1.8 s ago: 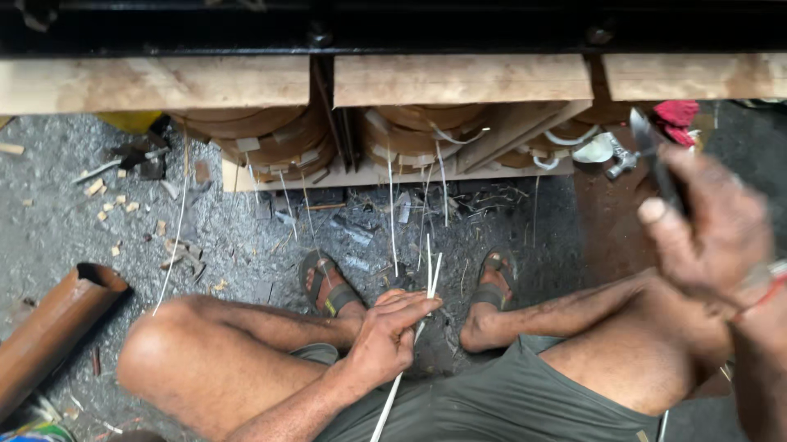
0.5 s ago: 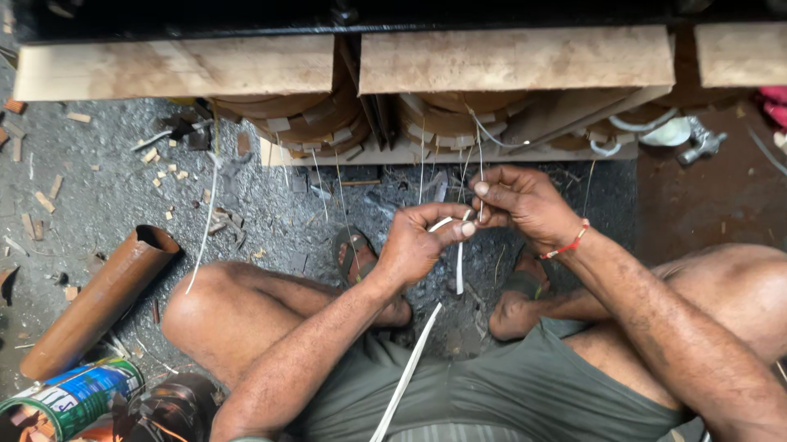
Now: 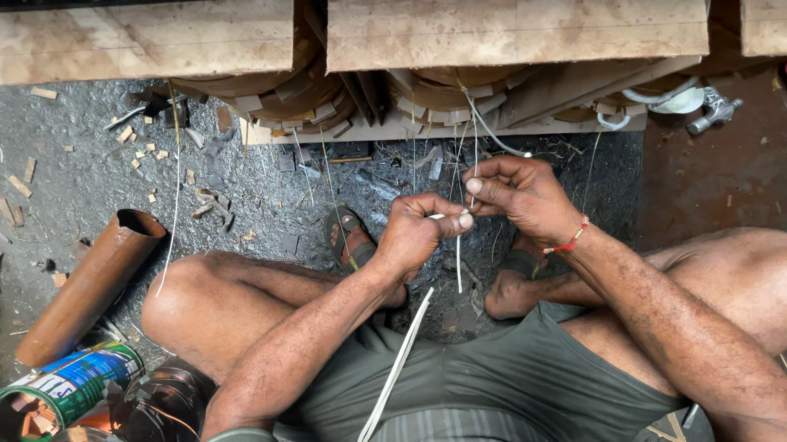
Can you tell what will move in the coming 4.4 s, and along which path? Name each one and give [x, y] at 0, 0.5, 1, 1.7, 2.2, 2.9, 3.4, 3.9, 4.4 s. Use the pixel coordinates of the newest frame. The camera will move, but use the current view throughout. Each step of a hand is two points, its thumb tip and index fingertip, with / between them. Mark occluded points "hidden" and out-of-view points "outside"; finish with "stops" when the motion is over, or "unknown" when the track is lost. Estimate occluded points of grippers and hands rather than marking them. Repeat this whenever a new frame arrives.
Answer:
short white sleeve piece: [459, 260] [473, 257] [502, 241] [457, 237] [468, 215] [469, 179] [465, 157] [481, 143] [465, 105]
short white sleeve piece: [437, 216] [430, 256] [438, 201] [429, 191] hidden hidden [432, 120] [440, 172] [439, 178]
thin silver coil lead wire: [476, 166] [475, 158] [467, 151] [467, 143] [468, 140] [467, 118] [466, 101] [486, 178] [471, 153]
left hand: [467, 221]/[465, 215] [471, 207]/[475, 205] [479, 201]/[469, 183] [461, 183]/[456, 172] [465, 166]/[469, 174] [461, 127]/[474, 143] [477, 111]/[456, 106] [470, 105]/[470, 114] [459, 115]/[472, 115]
right hand: [475, 185]/[468, 179] [470, 178]/[465, 170] [463, 139]/[457, 141] [459, 128]/[458, 126] [456, 114]/[452, 123] [462, 112]/[455, 120] [463, 162]/[461, 140] [481, 152]/[490, 126] [464, 181]/[459, 184]

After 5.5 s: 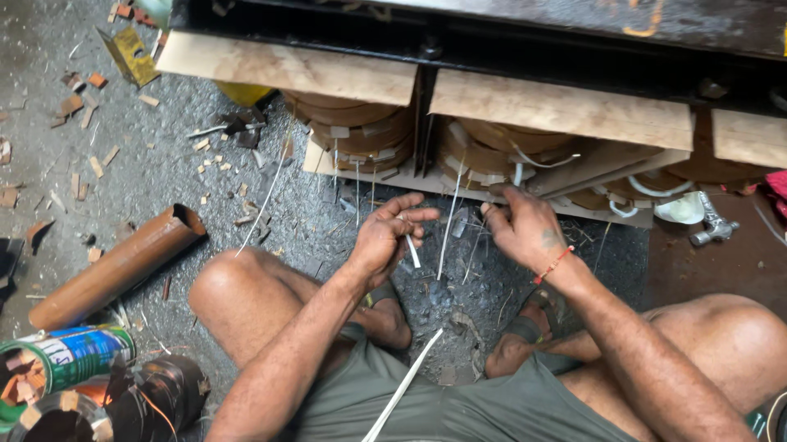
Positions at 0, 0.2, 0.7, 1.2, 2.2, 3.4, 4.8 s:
short white sleeve piece: [412, 249] [417, 252] [433, 323] [456, 302] [456, 248] [465, 205] [475, 166]
thin silver coil lead wire: [450, 221] [451, 222] [461, 243] [459, 242] [463, 190] [454, 254] [463, 231]
left hand: [411, 223]/[418, 196] [415, 237]/[404, 200] [453, 303]/[452, 296] [459, 302]/[456, 302] [468, 210]/[469, 219] [474, 180]/[469, 178] [478, 177]/[483, 177]
right hand: [485, 208]/[492, 194] [452, 215]/[452, 201] [461, 275]/[455, 261] [456, 274]/[451, 264] [471, 170]/[468, 178] [463, 213]/[471, 196] [528, 218]/[534, 208]

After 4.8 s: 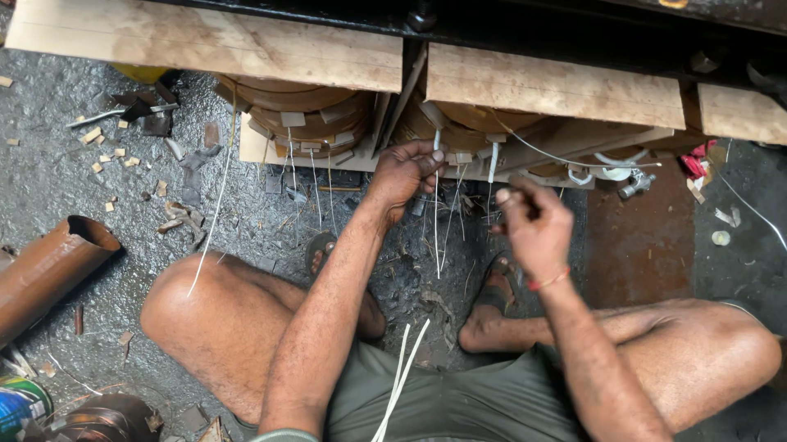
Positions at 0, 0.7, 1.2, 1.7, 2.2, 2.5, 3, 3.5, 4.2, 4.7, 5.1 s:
short white sleeve piece: [493, 162] [485, 149] [478, 152] [471, 150] [473, 143] [474, 143] [472, 142] [475, 141] [471, 145] stops
thin silver coil lead wire: [489, 203] [466, 172] [459, 172] [460, 168] [459, 166] [462, 163] [465, 165] [466, 164] [460, 154] stops
thin silver coil lead wire: [437, 215] [496, 196] [486, 218] [491, 203] [461, 194] [460, 199] [459, 202] [462, 178] [460, 190] [456, 188] [453, 186]
left hand: [441, 154]/[446, 153] [461, 160]/[458, 152] [458, 161]/[464, 163] [461, 157]/[462, 162] [456, 149]/[463, 154] [454, 151]/[463, 150] [454, 144]/[459, 156] [454, 147]/[460, 149] [445, 143]/[451, 136] [441, 150]/[442, 145] [444, 146]/[445, 143]
right hand: [500, 194]/[504, 183] [478, 152]/[471, 155] [470, 159]/[463, 162] [476, 154]/[471, 160] [481, 160]/[479, 150] [480, 159]/[477, 152] [477, 163]/[475, 148] [450, 164]/[470, 151] [464, 161]/[469, 154] [472, 160]/[459, 159] [460, 161]/[471, 152]

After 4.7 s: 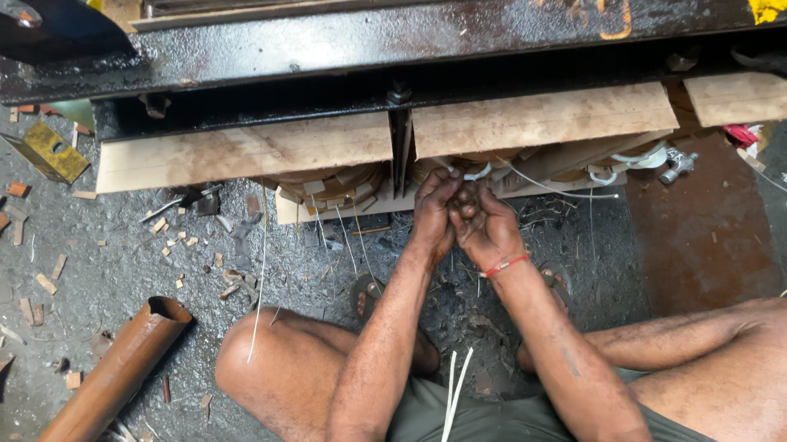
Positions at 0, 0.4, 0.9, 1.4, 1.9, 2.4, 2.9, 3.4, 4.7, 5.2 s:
thin silver coil lead wire: [476, 214] [473, 212] [469, 211] [451, 241] [494, 243] [475, 206] [456, 235] [480, 208] [480, 232] [464, 236]
right hand: [486, 183]/[473, 185] [473, 189]/[481, 179] [482, 204]/[483, 198] [479, 184]/[471, 182] [483, 185]/[478, 184] [496, 198]/[491, 197] [496, 206]/[486, 207] [492, 198]/[475, 207] [504, 203]/[496, 202] [490, 203]/[475, 210]

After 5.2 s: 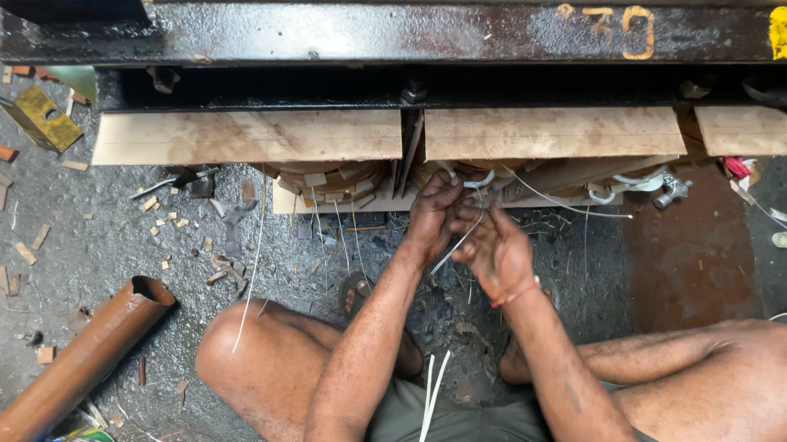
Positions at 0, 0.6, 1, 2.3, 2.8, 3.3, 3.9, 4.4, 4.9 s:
black-handled cutting pliers: [767, 93] [767, 93] [767, 93] [751, 178] [532, 210] [515, 203] [506, 200] [527, 271] [782, 88]
short white sleeve piece: [449, 172] [449, 171] [449, 170] [463, 175] [463, 175] [463, 175] [463, 175] [453, 170] [437, 152]
thin silver coil lead wire: [459, 243] [475, 225] [477, 205] [455, 234] [460, 240] [475, 228] [475, 224] hidden hidden
left hand: [455, 181]/[457, 184] [455, 180]/[458, 182] [453, 180]/[457, 181] [482, 205]/[483, 179] [487, 203]/[495, 200] [488, 202]/[484, 199] [481, 203]/[472, 201] [466, 211]/[460, 185] [459, 182]/[460, 173]
right hand: [487, 212]/[472, 218] [488, 213]/[476, 221] [486, 201]/[474, 210] [736, 208]/[775, 208] [541, 230]/[560, 218] [522, 228]/[540, 215] [514, 229]/[526, 202] [524, 294]/[531, 304] [772, 114]/outside

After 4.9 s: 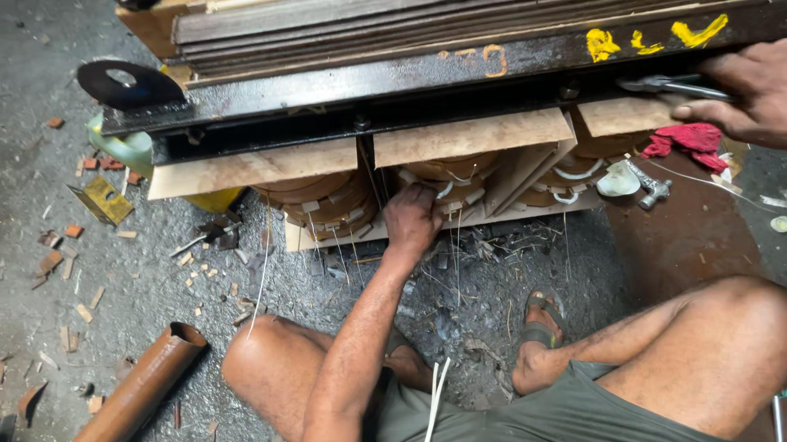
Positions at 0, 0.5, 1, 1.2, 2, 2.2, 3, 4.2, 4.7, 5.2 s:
short white sleeve piece: [409, 178] [426, 194] stops
left hand: [436, 203]/[436, 195] [432, 209]/[430, 192] [416, 223]/[419, 228] [424, 220]/[433, 227] [426, 299]/[427, 305] [408, 327]/[405, 325] [470, 347]/[479, 339] [469, 355]/[481, 353] [463, 363]/[475, 368] [453, 351]/[460, 351]
right hand: [676, 108]/[697, 69] [617, 190]/[621, 195] [457, 226]/[455, 225] [446, 219]/[440, 220] [466, 226]/[463, 221] [503, 265]/[507, 264] [493, 314]/[482, 296] [498, 301]/[496, 290] [508, 295]/[505, 284] [642, 152]/[655, 130]

